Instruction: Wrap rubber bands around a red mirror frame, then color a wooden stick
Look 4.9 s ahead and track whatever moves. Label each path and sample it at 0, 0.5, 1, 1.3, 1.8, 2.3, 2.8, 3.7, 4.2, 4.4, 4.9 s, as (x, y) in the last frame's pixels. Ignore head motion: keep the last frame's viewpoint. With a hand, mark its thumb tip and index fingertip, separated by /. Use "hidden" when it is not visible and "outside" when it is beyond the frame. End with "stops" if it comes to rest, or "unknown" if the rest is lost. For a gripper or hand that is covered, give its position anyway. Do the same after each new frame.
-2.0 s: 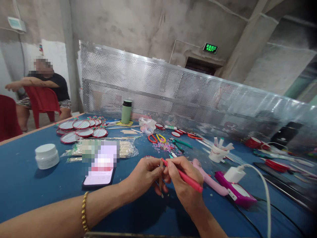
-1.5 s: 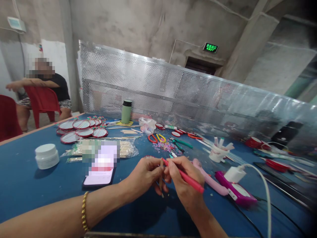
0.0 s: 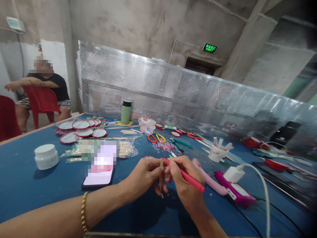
pink-red marker pen: (184, 175) (184, 175) (185, 175) (184, 175) (184, 175) (183, 174) (203, 194) (186, 203) stops
small flat wooden stick: (161, 177) (160, 177) (161, 177) (161, 176) (161, 176) (161, 176) (158, 195) (159, 206) stops
left hand: (171, 166)/(169, 177) (171, 167)/(169, 178) (171, 167)/(169, 177) (171, 166)/(169, 177) (171, 166)/(169, 177) (172, 167)/(169, 177) (171, 183)/(163, 185) (171, 195)/(166, 198) (172, 195)/(169, 203) stops
right hand: (170, 162)/(167, 167) (170, 162)/(167, 167) (171, 162)/(167, 167) (170, 161)/(167, 167) (171, 161)/(167, 167) (170, 161)/(167, 167) (184, 178)/(181, 178) (176, 191)/(170, 189) stops

